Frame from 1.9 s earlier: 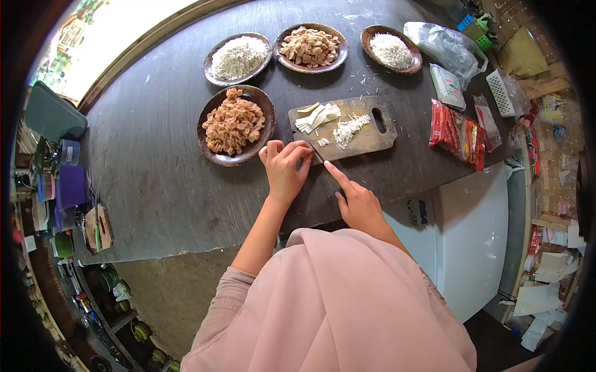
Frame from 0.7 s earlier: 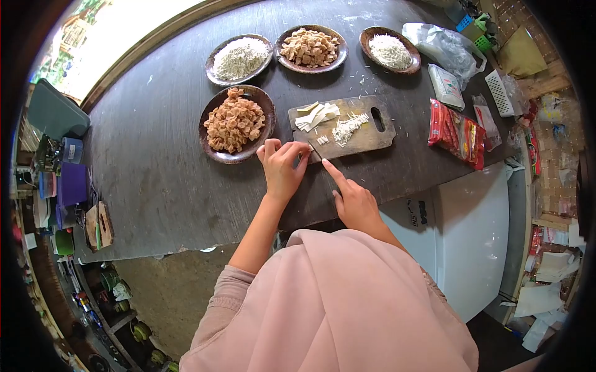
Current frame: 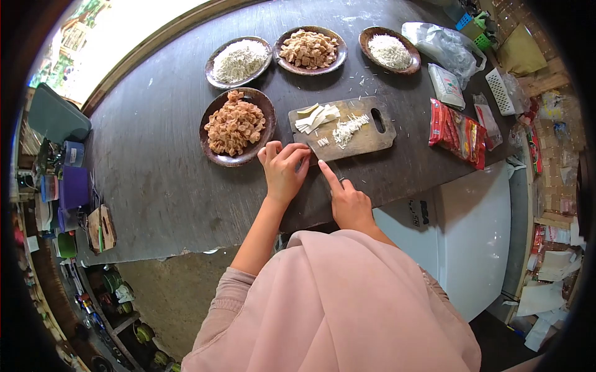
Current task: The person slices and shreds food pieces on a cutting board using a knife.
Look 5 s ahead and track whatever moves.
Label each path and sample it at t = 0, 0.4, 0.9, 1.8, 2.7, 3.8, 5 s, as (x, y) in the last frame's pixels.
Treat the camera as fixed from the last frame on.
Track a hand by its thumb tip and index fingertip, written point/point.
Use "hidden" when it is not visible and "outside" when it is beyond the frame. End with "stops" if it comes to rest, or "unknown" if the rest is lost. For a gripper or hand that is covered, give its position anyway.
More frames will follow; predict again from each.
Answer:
small kitchen knife: (317, 157) (328, 151) (319, 158) (318, 157) (319, 159) (324, 155) (326, 149)
right hand: (338, 196)/(321, 161) (341, 192)/(333, 157) (334, 196)/(326, 162) (341, 197)/(327, 162) (334, 198)/(326, 164) (341, 192)/(331, 158) (341, 187)/(331, 153)

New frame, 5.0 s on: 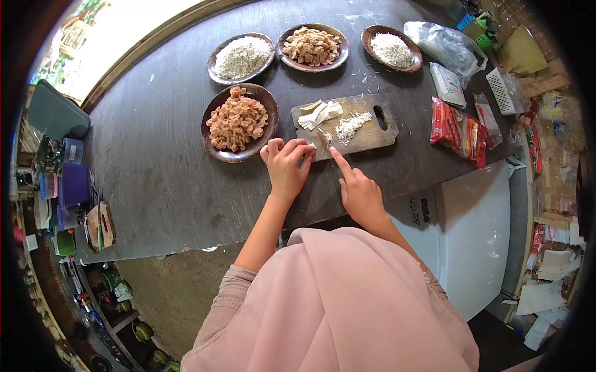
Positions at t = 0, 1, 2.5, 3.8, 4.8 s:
small kitchen knife: (329, 145) (315, 152) (315, 149) (318, 156) (320, 155)
right hand: (343, 184)/(334, 149) (339, 191)/(321, 156) (341, 189)/(323, 154) (341, 194)/(325, 160) (337, 192)/(328, 158)

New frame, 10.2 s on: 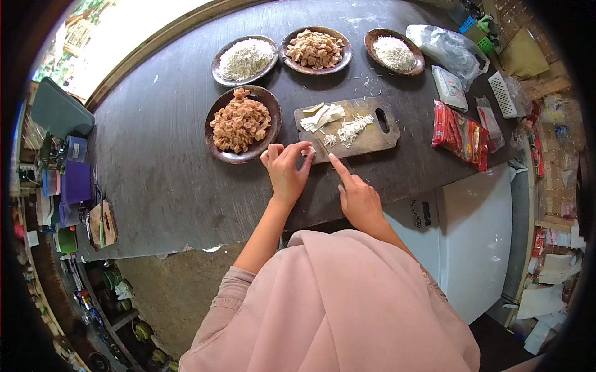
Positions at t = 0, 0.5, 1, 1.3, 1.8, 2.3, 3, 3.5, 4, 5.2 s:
small kitchen knife: (327, 152) (320, 157) (318, 153) (318, 156) (317, 158) (325, 154) (317, 158) (325, 154) (317, 159) (317, 159)
right hand: (342, 190)/(333, 156) (336, 196)/(327, 161) (333, 190)/(325, 156) (334, 194)/(326, 159) (339, 196)/(321, 162) (342, 194)/(330, 160) (339, 197)/(323, 162) (340, 193)/(330, 159) (336, 196)/(323, 162) (333, 197)/(324, 163)

